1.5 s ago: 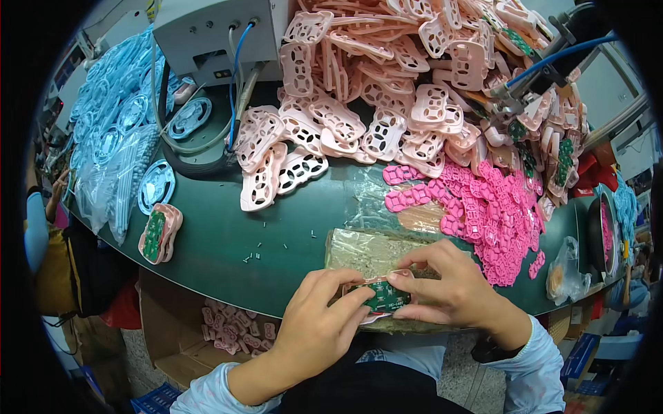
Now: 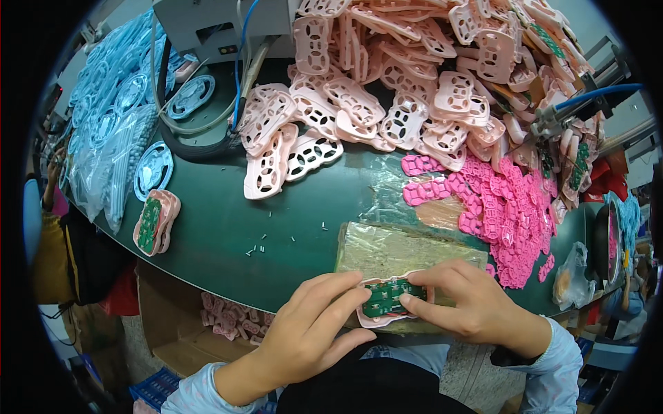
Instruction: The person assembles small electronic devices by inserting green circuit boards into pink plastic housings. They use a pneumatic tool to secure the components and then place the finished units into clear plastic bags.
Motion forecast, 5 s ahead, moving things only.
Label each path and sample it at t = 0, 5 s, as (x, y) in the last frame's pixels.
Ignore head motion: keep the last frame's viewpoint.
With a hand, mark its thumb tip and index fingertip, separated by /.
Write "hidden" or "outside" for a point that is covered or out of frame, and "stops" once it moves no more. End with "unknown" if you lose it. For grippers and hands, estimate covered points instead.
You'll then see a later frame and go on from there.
black pneumatic screwdriver: (590, 91) (540, 308)
left hand: (368, 338)/(366, 292) (394, 326)/(398, 310)

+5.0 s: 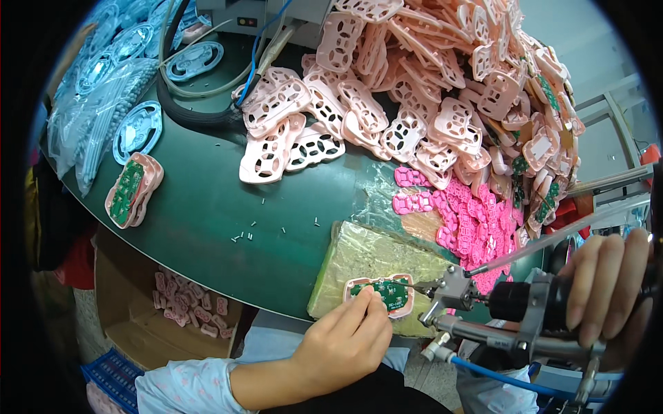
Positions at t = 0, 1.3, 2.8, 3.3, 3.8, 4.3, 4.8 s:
pink plastic back housing: (379, 297) (389, 313) stops
green circuit board: (381, 295) (389, 308) stops
pink perforated front cover: (269, 151) (269, 151) (288, 168) (390, 277) (402, 270) (399, 287) (422, 289)
magenta button pad: (411, 203) (411, 203) (441, 218) (401, 270) (405, 271) (397, 284) (411, 292)
left hand: (373, 327)/(379, 311) (368, 302)/(379, 280) (283, 180)/(279, 169) (355, 286)/(395, 272) (382, 296)/(382, 236) (398, 306)/(394, 251) (382, 300)/(392, 274)

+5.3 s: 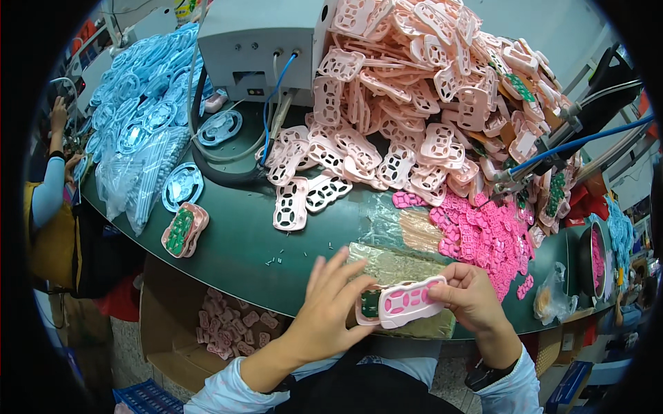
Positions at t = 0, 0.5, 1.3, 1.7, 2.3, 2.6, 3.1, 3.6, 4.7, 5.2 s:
pink plastic back housing: (373, 308) (401, 295) (406, 318) (402, 317) (416, 339) (421, 334) (419, 338) (410, 309) (411, 315) (416, 324)
green circuit board: (371, 304) (416, 287) hidden hidden hidden hidden hidden hidden hidden hidden
pink perforated front cover: (412, 302) (408, 312) (409, 336) (406, 334) (421, 353) (426, 346) (425, 351) (417, 320) (418, 323) (423, 331)
magenta button pad: (411, 300) (408, 310) (409, 336) (406, 334) (422, 356) (428, 350) (421, 333) (416, 318) hidden hidden
left hand: (370, 327)/(370, 279) (389, 333)/(387, 285) (381, 347)/(383, 308) (380, 346)/(380, 308) (396, 369)/(398, 330) (397, 356)/(396, 324) (398, 362)/(393, 325) (398, 336)/(396, 309) (418, 333)/(413, 302) (420, 345)/(423, 312)
right hand: (432, 288)/(431, 282) (431, 299)/(433, 288) (429, 328)/(430, 304) (425, 340)/(429, 304) (429, 346)/(441, 316) (439, 346)/(444, 311) (445, 357)/(439, 314) (433, 300)/(424, 286) (434, 323)/(428, 291) (433, 342)/(434, 307)

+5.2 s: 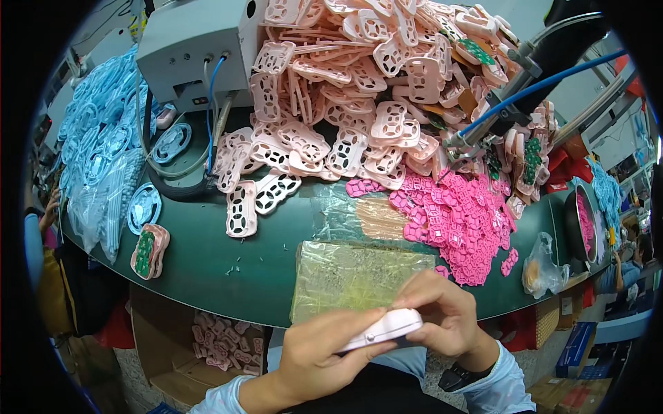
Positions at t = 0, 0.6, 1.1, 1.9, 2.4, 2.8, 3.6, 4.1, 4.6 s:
pink plastic back housing: (380, 325) (373, 319) (391, 318) (374, 312) (401, 333) (394, 310) (385, 320) (372, 297) (370, 300)
pink perforated front cover: (384, 335) (379, 329) (398, 325) (379, 322) (405, 344) (399, 319) (381, 298) (374, 307) (370, 315)
left hand: (389, 346)/(384, 313) (383, 336)/(375, 305) (400, 327)/(389, 307) (386, 321)/(377, 286) (390, 342)/(395, 306) (395, 327)/(389, 296) (354, 287)/(373, 285) (349, 318)/(352, 289) (359, 319)/(369, 280)
right hand: (400, 343)/(396, 307) (405, 318)/(386, 300) (432, 244)/(400, 293) (398, 323)/(395, 293) (431, 282)/(406, 309) (416, 291)/(397, 293) (407, 328)/(409, 287) (384, 305)/(383, 283) (383, 284)/(387, 266)

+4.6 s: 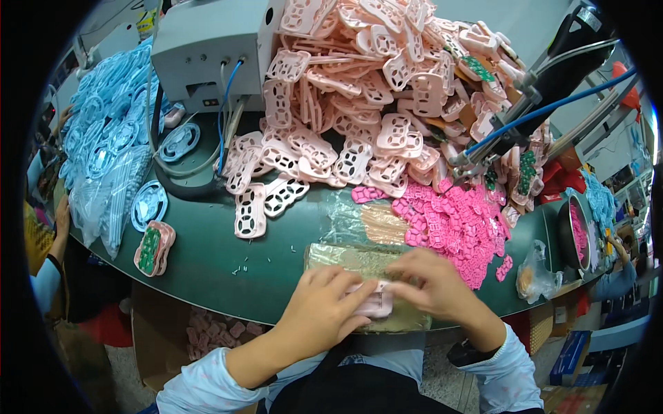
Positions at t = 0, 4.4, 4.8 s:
pink plastic back housing: (374, 300) (353, 300) (330, 344)
black pneumatic screwdriver: (549, 83) (601, 144) (585, 105)
pink perforated front cover: (374, 315) (359, 316) (333, 363)
left hand: (363, 319)/(374, 281) (336, 322)/(352, 288) (284, 372)/(307, 346)

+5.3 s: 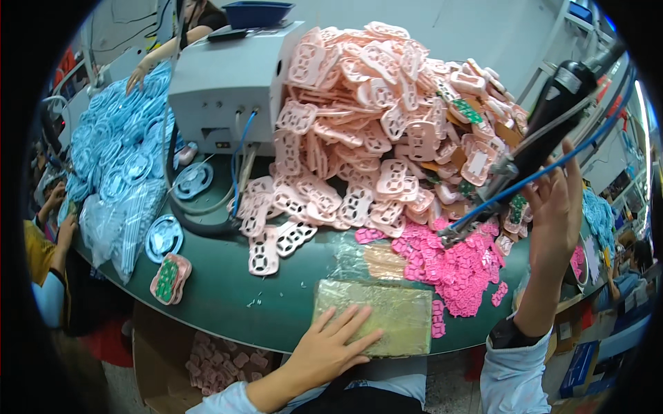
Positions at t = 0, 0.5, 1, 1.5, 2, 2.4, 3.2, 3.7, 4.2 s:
black pneumatic screwdriver: (541, 129) (462, 71) stops
pink plastic back housing: hidden (501, 244) (540, 227) (386, 329) (382, 325) (366, 312) (365, 317) (371, 333) (365, 343)
green circuit board with brown back: hidden hidden (519, 213) (397, 359) (382, 343) (385, 319) (419, 328) (367, 309) (367, 325)
left hand: (366, 364)/(382, 333) (343, 363)/(354, 334) (333, 351)/(343, 335) (382, 353)/(388, 332) (376, 343)/(373, 324) (367, 331)/(359, 313) (354, 323)/(351, 304) (353, 333)/(350, 310) (347, 336)/(348, 322)
right hand: (564, 180)/(560, 144) (500, 245)/(511, 242) (532, 240)/(540, 219) (411, 333)/(395, 298) (385, 333)/(374, 312) (381, 336)/(369, 301) (419, 323)/(418, 304) (384, 315)/(384, 298) (387, 349)/(378, 340)

